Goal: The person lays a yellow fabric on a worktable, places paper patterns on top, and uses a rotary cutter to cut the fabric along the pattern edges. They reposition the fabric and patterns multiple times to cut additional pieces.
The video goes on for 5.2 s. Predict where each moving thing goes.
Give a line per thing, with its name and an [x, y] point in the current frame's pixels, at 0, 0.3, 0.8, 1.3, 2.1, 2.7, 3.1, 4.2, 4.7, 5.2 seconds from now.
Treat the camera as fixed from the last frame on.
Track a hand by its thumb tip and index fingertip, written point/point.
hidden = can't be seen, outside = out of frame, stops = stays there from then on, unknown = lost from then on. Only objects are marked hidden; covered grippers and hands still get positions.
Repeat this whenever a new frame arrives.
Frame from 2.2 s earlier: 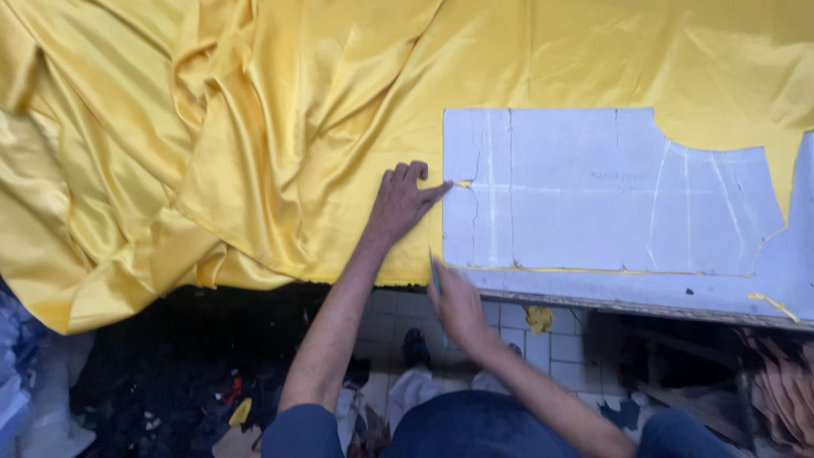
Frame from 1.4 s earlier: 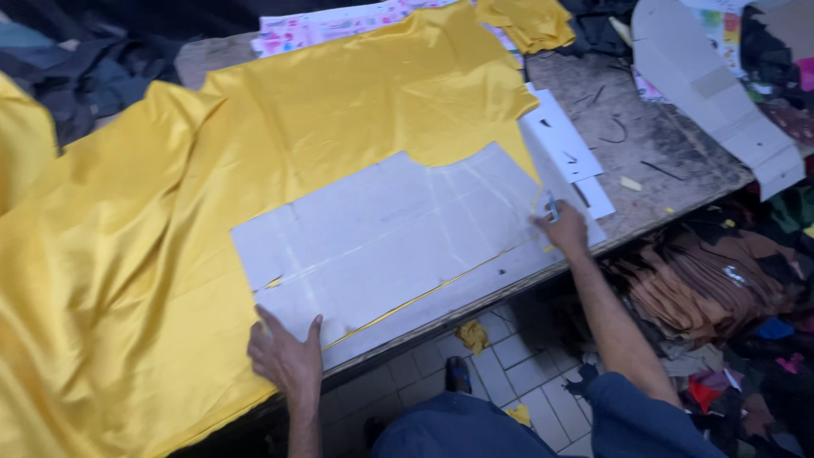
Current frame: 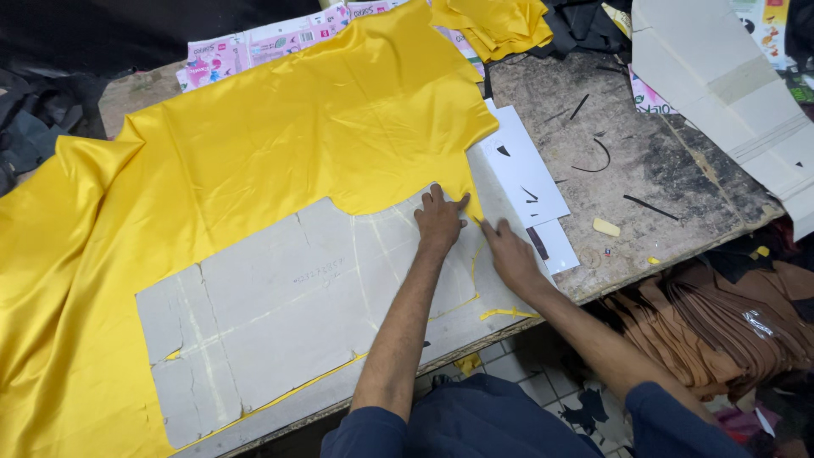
grey cardboard bodice pattern: [305, 305] [305, 305] [313, 304] [310, 300] [302, 306] [311, 300] [304, 294] outside [813, 66] hidden
blue cutter knife: [481, 225] [521, 258] [489, 269] [502, 260] [486, 219] [456, 167] [457, 150] outside outside [650, 237]
left hand: [465, 225]/[468, 197] [458, 233]/[453, 194] [212, 394]/[164, 405] [217, 393]/[178, 394] [227, 394]/[180, 387] [239, 402]/[186, 386] [260, 364]/[216, 343] outside [419, 231]/[407, 205] [329, 379]/[314, 363]
right hand: [505, 251]/[487, 223] [540, 279]/[526, 257] [471, 288]/[488, 273] [483, 271]/[498, 270] [466, 234]/[485, 209] [437, 194]/[447, 172] [456, 165]/[463, 144] outside outside unknown

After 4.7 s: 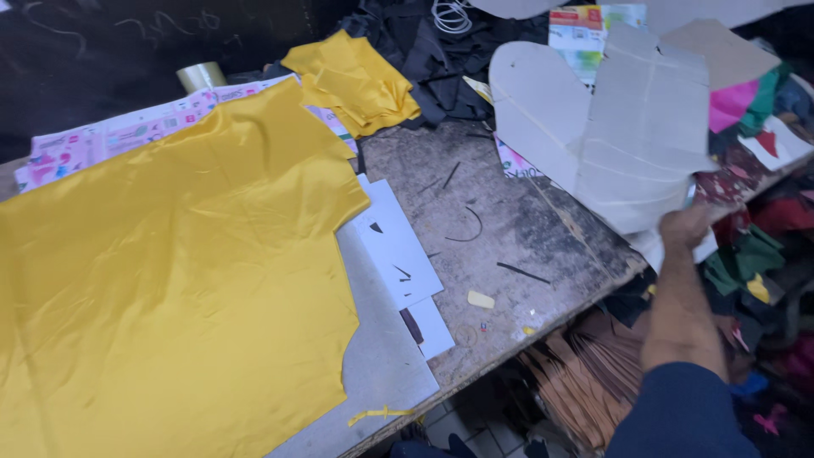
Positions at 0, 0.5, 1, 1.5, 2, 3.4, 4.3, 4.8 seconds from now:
blue cutter knife: [691, 193] [529, 301] [301, 453] outside outside [228, 409] [375, 307] [284, 380]
left hand: [290, 324]/[277, 295] outside outside outside outside [230, 434]/[183, 392] [223, 436]/[176, 395] [168, 456]/[131, 434]

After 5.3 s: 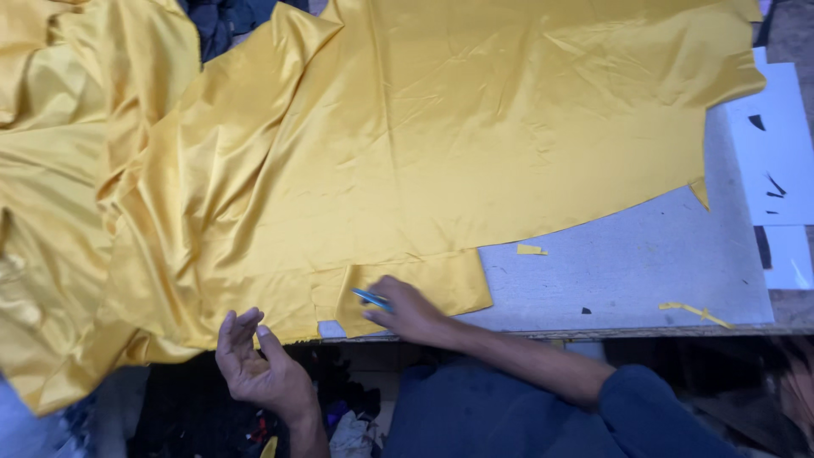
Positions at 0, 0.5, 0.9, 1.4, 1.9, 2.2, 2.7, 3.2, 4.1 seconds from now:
large yellow satin fabric: [343, 153] [343, 153] [343, 153] [343, 153] [343, 153] [343, 153] [348, 148] [359, 145] [339, 153]
blue cutter knife: [373, 300] [470, 323] outside outside outside outside stops
cut yellow fabric piece: [413, 286] [432, 311] [728, 297] outside outside stops
left hand: [267, 329]/[234, 314] [432, 316]/[436, 257] [596, 304]/[597, 296] outside [444, 129]/[424, 102] [256, 299]/[226, 305] [224, 314]/[193, 334] [225, 299]/[204, 319] [202, 302]/[205, 316]
right hand: [370, 311]/[373, 296] [489, 325]/[484, 304] outside outside outside [783, 113]/[810, 96] [679, 128]/[692, 132] [676, 121]/[692, 135] [693, 109]/[693, 105]

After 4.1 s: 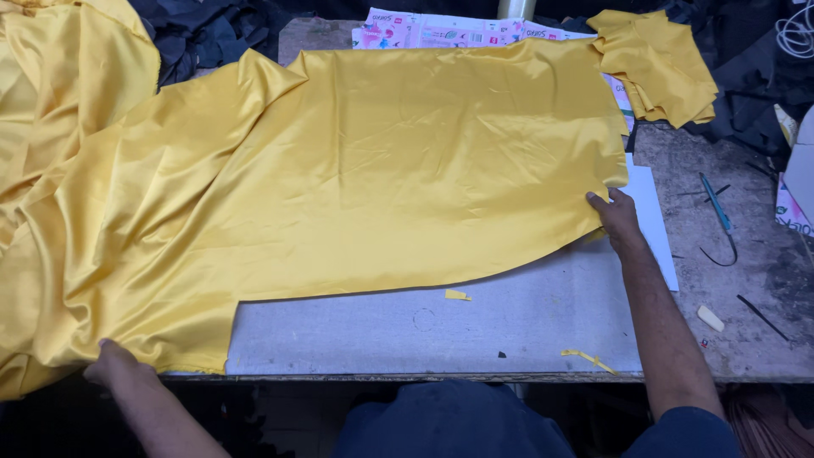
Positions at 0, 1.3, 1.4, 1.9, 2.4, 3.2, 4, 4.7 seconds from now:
large yellow satin fabric: [286, 191] [288, 219] [290, 218] [319, 209] [411, 211] [449, 204] [477, 153] [477, 153]
cereal-box cardboard sleeve pattern: [801, 159] [801, 159] [801, 159] [801, 159] [801, 159] [801, 159] [801, 159] outside
left hand: [101, 330]/[100, 348] [122, 370]/[92, 368] [134, 369]/[101, 366] [229, 322]/[177, 321] [578, 295]/[566, 258] [552, 141]/[531, 112] [578, 163]/[559, 129] [571, 297]/[564, 270]
right hand: [586, 192]/[587, 189] [603, 277]/[617, 271] [596, 282]/[612, 277] [590, 289]/[604, 288] [605, 312]/[610, 285] [585, 244]/[589, 241] [784, 280]/[813, 259] outside

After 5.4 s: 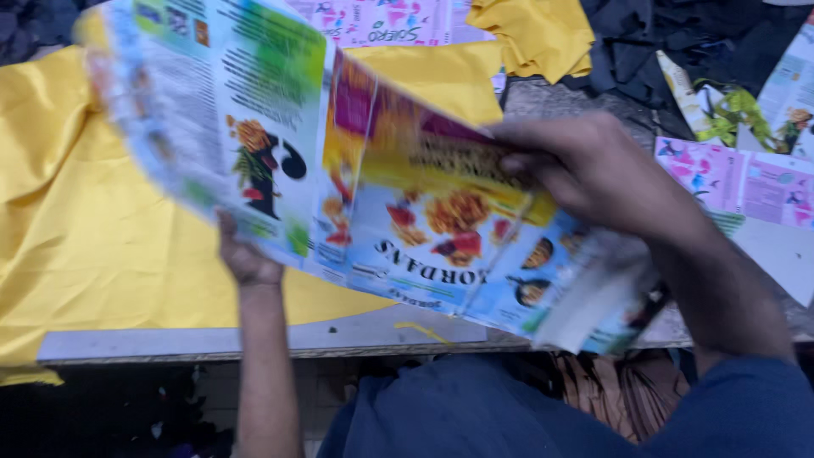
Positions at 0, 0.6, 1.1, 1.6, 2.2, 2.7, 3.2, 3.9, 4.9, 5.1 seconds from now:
cereal-box cardboard sleeve pattern: [369, 191] [265, 235] [260, 234] [244, 236] [249, 235] [247, 249] [262, 244] [292, 248] [266, 250] [260, 249]
left hand: [217, 210]/[238, 177] [184, 276]/[163, 262] [188, 280]/[175, 270] [186, 286]/[176, 275] [128, 286]/[121, 269] [128, 294]/[116, 280] [149, 295]/[134, 283] [137, 302]/[125, 301] [132, 310]/[86, 303] [163, 294]/[121, 281]
right hand: [509, 172]/[485, 135] [434, 212]/[448, 192] [469, 241]/[480, 233] [429, 258]/[433, 242] [451, 241]/[455, 243] [458, 262]/[465, 262] [453, 264]/[466, 240] [475, 263]/[479, 234] [442, 264]/[445, 234] [438, 262]/[441, 233]

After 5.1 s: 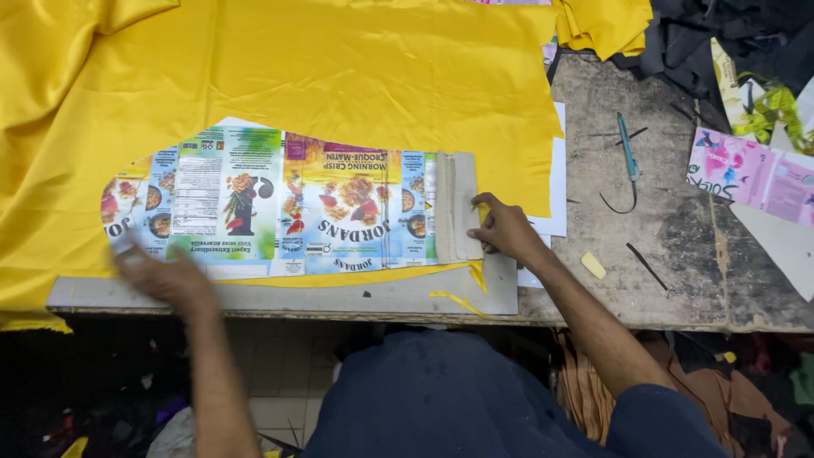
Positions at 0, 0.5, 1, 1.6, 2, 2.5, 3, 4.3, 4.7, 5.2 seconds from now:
blue cutter knife: [628, 148] [628, 148] [628, 148] [625, 148] [476, 163] [473, 163] [483, 257] [497, 200] [511, 187] [510, 200]
cereal-box cardboard sleeve pattern: [290, 206] [293, 205] [290, 206] [290, 206] [290, 206] [290, 206] [290, 206] [312, 204] [317, 201] [323, 205]
left hand: [180, 245]/[138, 227] [440, 231]/[425, 206] [445, 224]/[451, 176] [450, 244]/[457, 173] [454, 226]/[459, 170] [458, 226]/[466, 150] [458, 229]/[464, 148] [428, 221]/[416, 216] [416, 208]/[412, 208] [429, 212]/[427, 213]
right hand: [471, 234]/[474, 205] [464, 229]/[468, 202] [555, 162]/[556, 146] [610, 159]/[615, 145] [472, 173]/[477, 153] [475, 171]/[475, 157] [481, 276]/[485, 250] [476, 214]/[482, 207] [487, 202]/[482, 189] [491, 209]/[490, 200]

